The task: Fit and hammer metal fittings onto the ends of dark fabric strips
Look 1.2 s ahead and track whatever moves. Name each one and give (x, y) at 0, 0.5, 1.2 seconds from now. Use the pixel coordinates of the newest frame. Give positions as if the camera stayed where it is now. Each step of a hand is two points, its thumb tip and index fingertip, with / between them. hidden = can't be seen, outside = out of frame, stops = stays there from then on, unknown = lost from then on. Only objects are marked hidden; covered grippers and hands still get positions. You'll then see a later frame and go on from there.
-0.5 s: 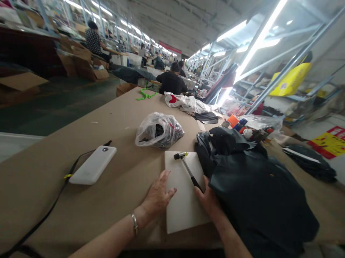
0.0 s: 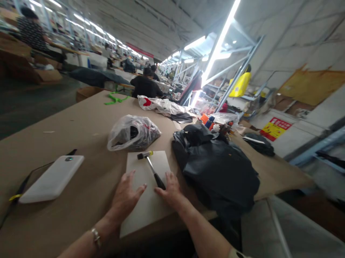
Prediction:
mallet with black handle and yellow-black head: (153, 171) (153, 171) (120, 185)
left hand: (145, 184)/(136, 172) (143, 185)/(135, 171) (122, 183)/(131, 184)
right hand: (159, 190)/(169, 174) (221, 170)/(226, 161) (188, 198)/(186, 198)

